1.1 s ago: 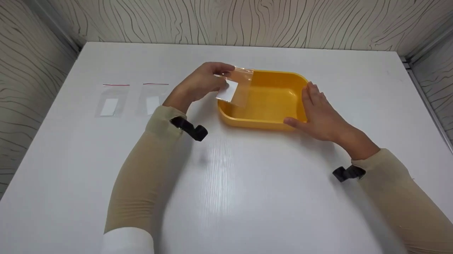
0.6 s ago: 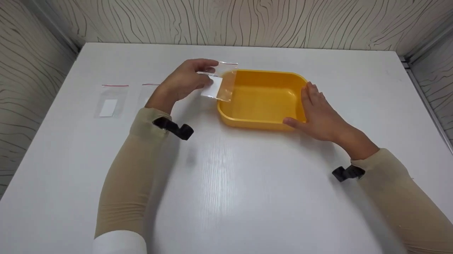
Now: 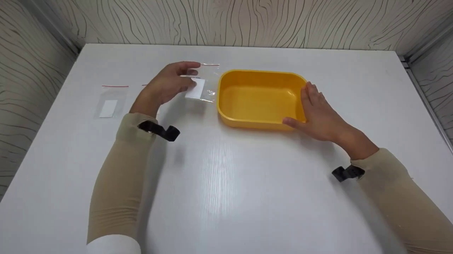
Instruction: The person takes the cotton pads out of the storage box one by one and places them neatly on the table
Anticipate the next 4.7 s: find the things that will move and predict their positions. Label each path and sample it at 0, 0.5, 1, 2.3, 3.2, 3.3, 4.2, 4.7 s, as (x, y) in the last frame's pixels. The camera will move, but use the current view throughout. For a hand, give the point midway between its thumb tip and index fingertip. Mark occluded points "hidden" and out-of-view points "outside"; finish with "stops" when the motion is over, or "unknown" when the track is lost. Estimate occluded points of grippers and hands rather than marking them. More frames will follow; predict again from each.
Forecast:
clear zip bag with white cotton pad: (202, 83) (193, 87) (190, 94) (185, 100) stops
left hand: (203, 82) (195, 86) (192, 93) (189, 100) (193, 105) stops

